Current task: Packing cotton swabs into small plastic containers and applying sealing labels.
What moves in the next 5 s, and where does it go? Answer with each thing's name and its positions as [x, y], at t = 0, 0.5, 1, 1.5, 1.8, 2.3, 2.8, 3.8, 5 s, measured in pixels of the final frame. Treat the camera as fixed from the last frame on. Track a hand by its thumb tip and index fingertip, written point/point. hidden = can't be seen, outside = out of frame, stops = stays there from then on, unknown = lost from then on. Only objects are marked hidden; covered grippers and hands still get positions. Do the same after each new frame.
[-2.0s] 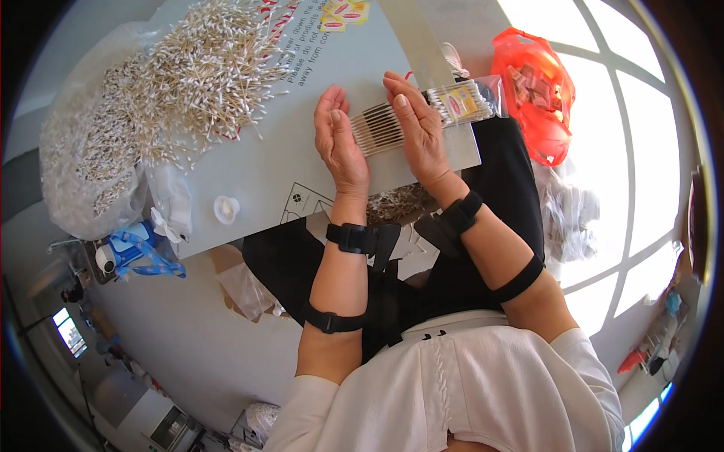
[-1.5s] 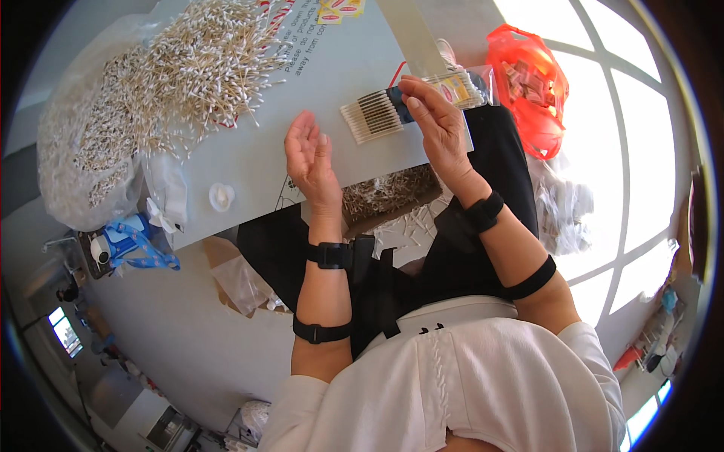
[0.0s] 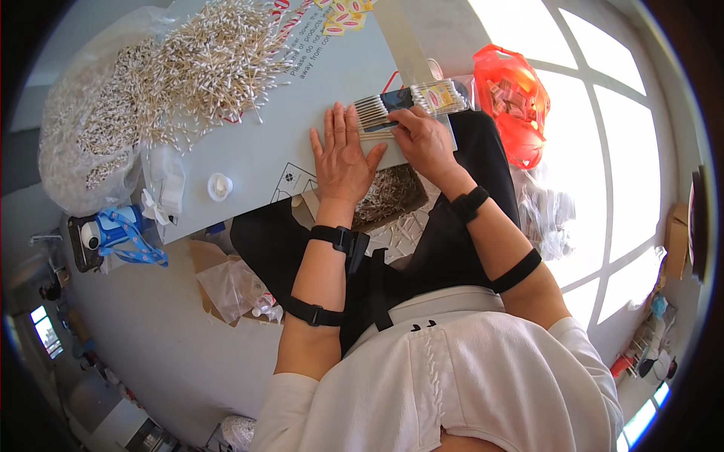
row of cotton swabs: [373, 116] [372, 117] [372, 118] [373, 117] [372, 118] [374, 118] [377, 115] [378, 114] [413, 105]
right hand: [395, 129]/[393, 120] [391, 124]/[387, 107] [390, 123]/[387, 108] [389, 126]/[387, 106] [385, 132]/[375, 98] [389, 137]/[378, 107] [389, 134]/[376, 107] [398, 128]/[385, 108] [431, 115]/[431, 83]

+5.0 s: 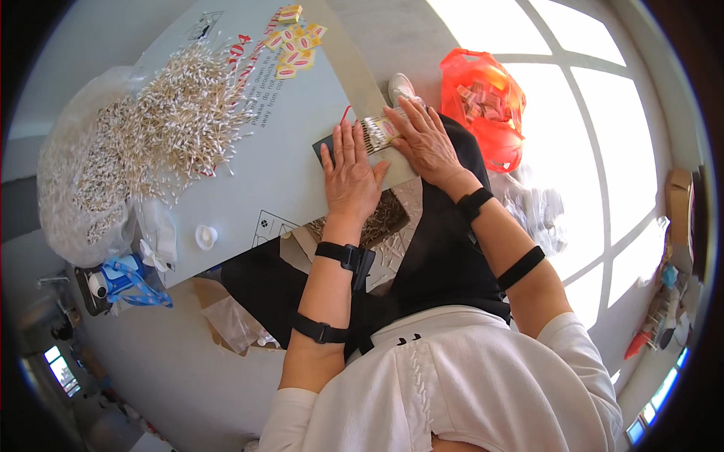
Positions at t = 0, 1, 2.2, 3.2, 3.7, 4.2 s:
clear swab packet with yellow label: [396, 124] [389, 127] [408, 119] stops
left hand: [384, 161]/[355, 124] [354, 125]/[338, 107] [344, 136]/[340, 122] [350, 123]/[354, 125] [341, 118]/[345, 123] [338, 118]/[344, 123]
right hand: [393, 140]/[388, 108] [404, 111]/[398, 95] [411, 106]/[404, 95] [409, 108]/[400, 96] stops

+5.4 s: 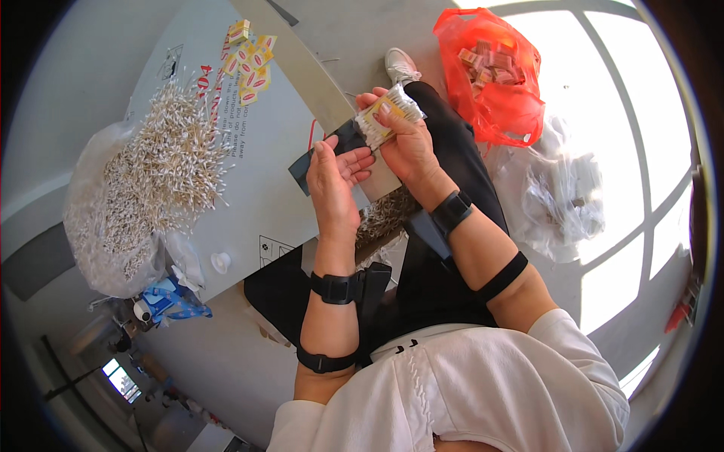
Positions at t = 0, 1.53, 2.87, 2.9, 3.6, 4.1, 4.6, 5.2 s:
clear swab packet with yellow label: [388, 116] [388, 113] [364, 172] [366, 171] [359, 178] [344, 183] [345, 186] [343, 194]
left hand: [311, 139]/[334, 135] [345, 147]/[336, 134] [352, 200]/[348, 200] [352, 199]/[348, 198] [341, 183]/[333, 184] [335, 182]/[328, 186] [339, 186]/[329, 180] [329, 186]/[321, 193]
right hand: [379, 107]/[376, 90] [387, 98]/[386, 85] [373, 153]/[364, 161] [374, 152]/[365, 160] [375, 162]/[375, 153] [359, 175]/[354, 174] [357, 180]/[353, 178] [347, 183]/[345, 178]

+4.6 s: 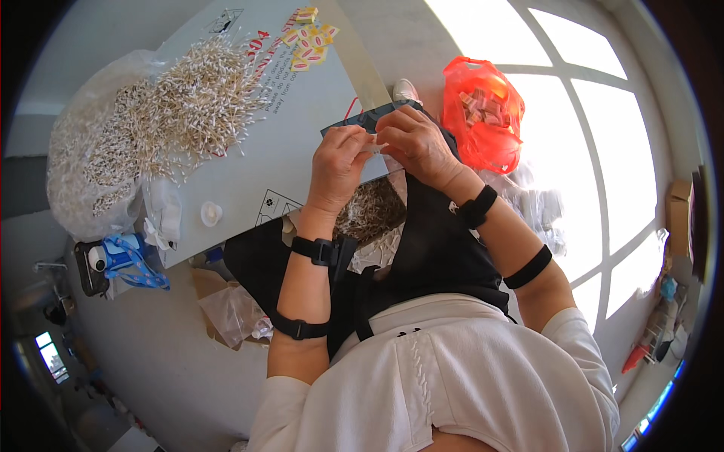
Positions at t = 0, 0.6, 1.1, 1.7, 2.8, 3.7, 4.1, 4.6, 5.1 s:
clear swab packet with yellow label: [376, 149] [376, 152] [375, 151] [377, 148] [369, 157] [371, 166] stops
left hand: [367, 152]/[365, 141] [363, 145]/[358, 146] [369, 161]/[374, 138] [372, 163]/[375, 140] [359, 155]/[353, 155] [366, 170]/[360, 166] [366, 171]/[358, 171] [365, 170]/[354, 173] [364, 174]/[359, 164]
right hand: [387, 146]/[387, 141] [381, 144]/[383, 138] [382, 146]/[381, 142] [388, 145]/[389, 141] [379, 150]/[383, 143] [379, 164]/[387, 157] [381, 165]/[386, 157] [383, 170]/[392, 160] [386, 167]/[386, 159]

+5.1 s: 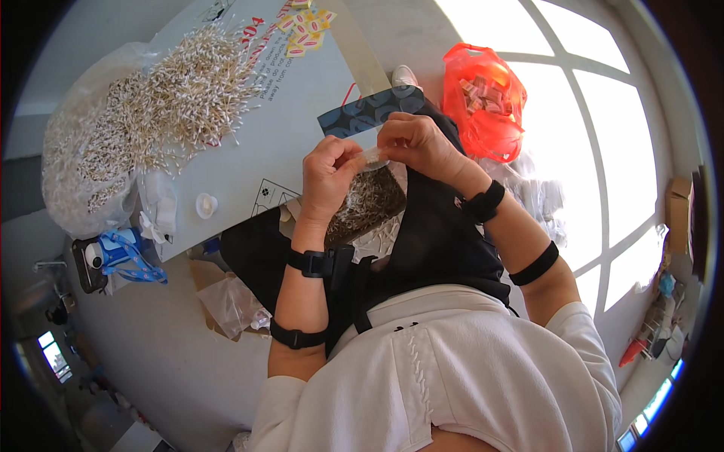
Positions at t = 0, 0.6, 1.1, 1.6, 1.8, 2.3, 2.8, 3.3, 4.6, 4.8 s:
left hand: [363, 162]/[357, 152] [355, 153]/[349, 155] [360, 162]/[353, 160] [362, 161]/[356, 158] [357, 160]/[357, 156] [352, 163]/[352, 159] [351, 159]/[347, 157] [351, 157]/[346, 157] [362, 148]/[360, 147] [362, 146]/[360, 146]
right hand: [384, 155]/[385, 146] [387, 151]/[388, 145] [390, 147]/[391, 144] [380, 154]/[382, 149] [381, 152]/[382, 147] [376, 154]/[380, 149] [379, 153]/[380, 147] [369, 157]/[372, 149] [375, 146]/[379, 142] [374, 148]/[378, 142]

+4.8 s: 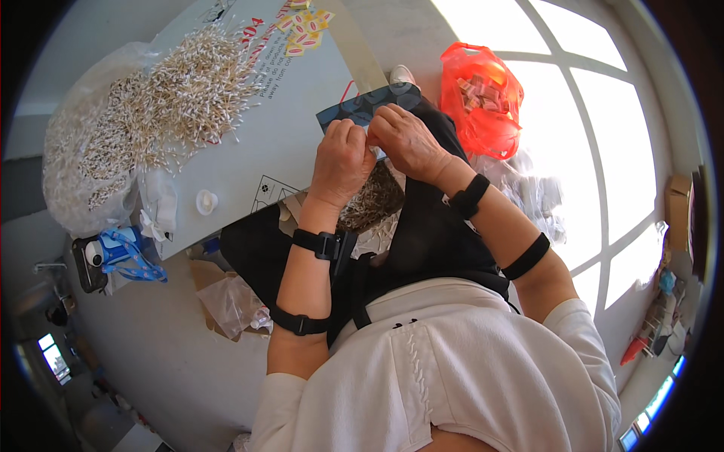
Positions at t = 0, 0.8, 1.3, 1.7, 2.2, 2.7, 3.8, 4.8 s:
clear swab packet with yellow label: [374, 153] [361, 154] [361, 153] [363, 156] [365, 155] [360, 141] [349, 138] [350, 170]
left hand: [361, 142]/[359, 141] [347, 149]/[342, 147] [346, 148]/[342, 150] [354, 155]/[347, 160] [362, 156]/[351, 154] [357, 153]/[345, 152] [376, 177]/[366, 137] [356, 182]/[343, 164]
right hand: [373, 144]/[377, 138] [376, 142]/[380, 137] [375, 144]/[378, 137] [375, 149]/[377, 143] [372, 151]/[376, 145] [369, 150]/[376, 143] [377, 175]/[375, 165] [373, 192]/[373, 148]

